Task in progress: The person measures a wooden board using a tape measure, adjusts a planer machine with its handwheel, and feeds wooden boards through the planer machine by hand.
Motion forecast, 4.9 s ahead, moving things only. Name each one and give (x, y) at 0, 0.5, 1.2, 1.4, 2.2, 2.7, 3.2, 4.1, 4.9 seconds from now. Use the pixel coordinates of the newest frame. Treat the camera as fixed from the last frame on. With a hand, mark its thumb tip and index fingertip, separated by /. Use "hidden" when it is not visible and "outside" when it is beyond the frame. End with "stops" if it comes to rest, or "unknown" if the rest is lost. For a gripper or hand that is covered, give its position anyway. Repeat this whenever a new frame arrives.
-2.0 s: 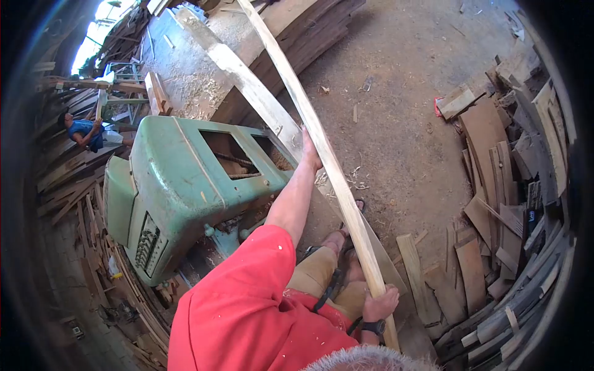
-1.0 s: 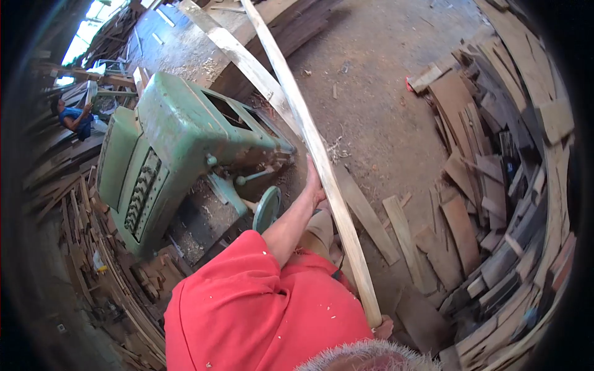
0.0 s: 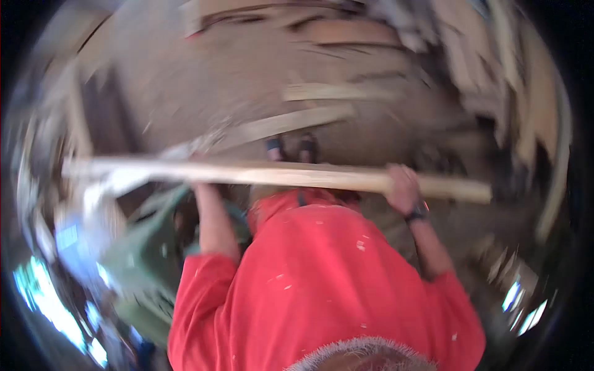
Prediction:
long wooden board with a knot: (274, 174) (320, 175) (295, 178) (247, 171) (271, 192) (279, 212) (293, 243) (289, 253) (401, 242)
left hand: (185, 161)/(195, 151) (180, 158)/(194, 149) (217, 161)/(224, 153) (239, 161)/(243, 155) (306, 201)/(314, 195) (299, 222)/(304, 219) (297, 251)/(303, 247) (294, 284)/(306, 268) (342, 250)/(347, 248)
right hand: (390, 185)/(389, 169) (395, 188)/(397, 179) (411, 201)/(415, 183) (413, 204)/(420, 184) (401, 193)/(405, 177) (405, 202)/(408, 187) (410, 202)/(412, 190) (419, 203)/(419, 192) (458, 223)/(455, 211)

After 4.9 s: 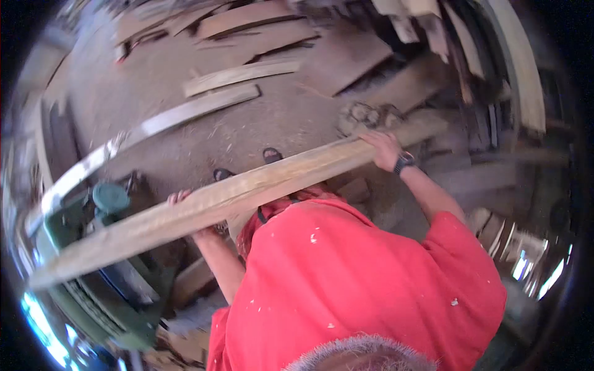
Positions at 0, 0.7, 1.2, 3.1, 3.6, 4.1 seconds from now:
long wooden board with a knot: (255, 187) (239, 199) (224, 206) (236, 203) (209, 228) (177, 231)
left hand: (170, 205)/(172, 201) (173, 205)/(175, 202) (220, 205)/(224, 196) (212, 226)/(219, 194) (189, 241)/(190, 217) (131, 276)/(125, 261)
right hand: (381, 153)/(363, 134) (274, 153)/(272, 130) (259, 177)/(274, 175) unknown

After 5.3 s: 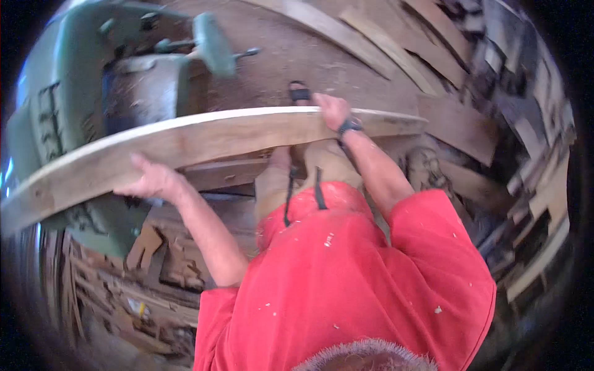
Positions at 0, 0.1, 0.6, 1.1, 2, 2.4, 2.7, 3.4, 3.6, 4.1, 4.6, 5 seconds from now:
long wooden board with a knot: (246, 132) (215, 136) (164, 141) (143, 133) (135, 129) (131, 138) (146, 136) (183, 146) (201, 162) (322, 175) (327, 204) (330, 246)
green planer handwheel: (213, 45) (213, 45) (213, 45) (219, 45) (220, 46) (193, 44) (221, 47) (213, 46) stops
left hand: (134, 155)/(118, 185) (121, 154)/(101, 190) (89, 138)/(67, 143) (88, 139)/(74, 139) (85, 140)/(75, 140) (87, 144)/(74, 142) (88, 142)/(73, 141) (75, 180)/(73, 211) (96, 187)/(95, 208) (139, 228)/(138, 189) (143, 288)/(135, 240) (167, 289)/(158, 251)
right hand: (317, 97)/(317, 101) (312, 96)/(313, 99) (281, 56)/(283, 56) (244, 55)/(246, 54) (242, 52)/(243, 50) (226, 46)/(229, 42) (239, 54)/(243, 49) (284, 123)/(293, 110) (298, 143)/(305, 125) (344, 190)/(357, 166) (362, 218)/(371, 191) (373, 241)/(386, 221)

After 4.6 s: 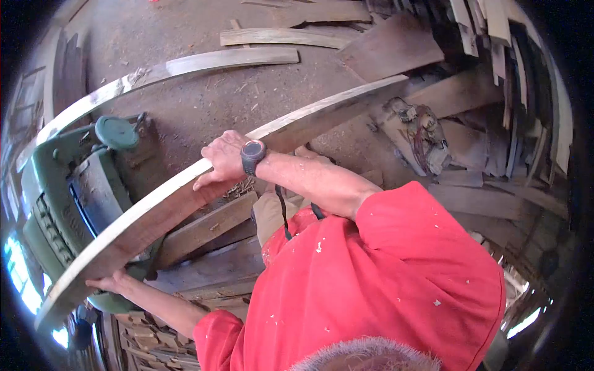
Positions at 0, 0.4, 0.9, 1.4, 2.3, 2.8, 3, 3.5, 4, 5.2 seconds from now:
long wooden board with a knot: (190, 193) (191, 227) (224, 223) (282, 186) (305, 168) (283, 175) (275, 173) (264, 171) (248, 179) (214, 186)
left hand: (86, 283)/(88, 261) (104, 290)/(105, 270) (173, 259)/(179, 236) (251, 221)/(258, 200) (292, 189)/(294, 184) (257, 194)/(264, 197) (253, 190)/(261, 191) (228, 194)/(248, 189) (211, 200)/(231, 196) (182, 205)/(205, 198)
right hand: (202, 186)/(221, 159) (232, 203)/(254, 177) (351, 170)/(362, 157) (414, 153)/(423, 148) (427, 144)/(434, 142) (403, 141)/(412, 138) (399, 135)/(406, 131) (383, 134)/(391, 129) (369, 139)/(378, 135) (337, 143)/(350, 137)

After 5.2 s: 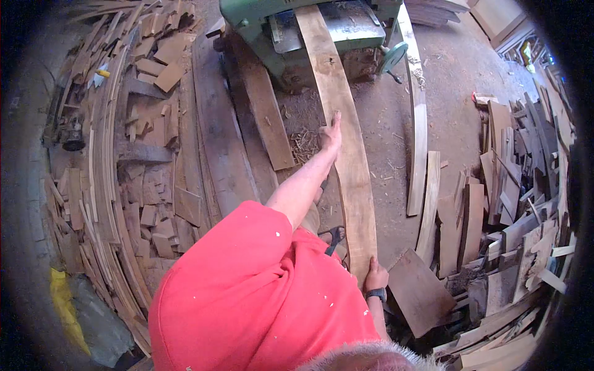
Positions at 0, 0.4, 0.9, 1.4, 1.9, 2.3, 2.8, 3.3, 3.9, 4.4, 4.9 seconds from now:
long wooden board with a knot: (350, 148) (349, 140) (347, 128) (344, 123) (345, 118) (343, 108) (339, 99) (336, 90) (333, 82) (330, 74) (328, 71)
left hand: (338, 114)/(332, 134) (338, 103)/(328, 122) (334, 90)/(328, 109) (347, 152)/(337, 155) (357, 164)/(341, 165) (355, 150)/(341, 153) (353, 145)/(341, 148) (352, 158)/(342, 155) (351, 159)/(341, 159) (352, 162)/(344, 160) (351, 156)/(344, 159)
right hand: (375, 258)/(373, 269) (375, 249)/(374, 261) (375, 236)/(374, 249) (374, 220)/(374, 235) (381, 222)/(380, 230) (374, 291)/(378, 296) (372, 279)/(380, 285) (371, 267)/(382, 272) (369, 253)/(380, 260) (369, 242)/(383, 248) (369, 230)/(385, 237)

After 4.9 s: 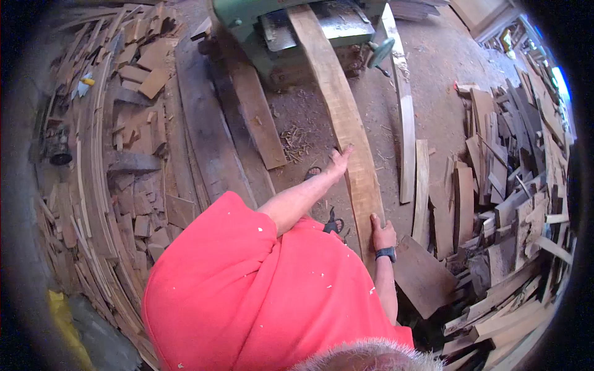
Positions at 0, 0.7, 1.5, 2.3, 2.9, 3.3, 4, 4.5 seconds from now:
long wooden board with a knot: (325, 67) (312, 53) (306, 43) (303, 53) (300, 52) (303, 51) (317, 32) (318, 36)
green planer handwheel: (381, 53) (381, 52) (380, 45) (374, 27) (371, 30) (378, 46) (379, 46) (376, 34)
left hand: (352, 146)/(343, 151) (327, 87)/(328, 94) (326, 76)/(325, 78) (321, 73)/(320, 78) (370, 61)/(377, 64) (331, 83)/(340, 92) (330, 68)/(331, 76) (324, 59)/(326, 70)
right hand: (375, 216)/(388, 222) (382, 68)/(385, 69) (386, 61)/(391, 63) (382, 62)/(389, 49) (389, 52)/(393, 36) (383, 61)/(385, 56) (376, 75)/(380, 77) (380, 67)/(385, 65)

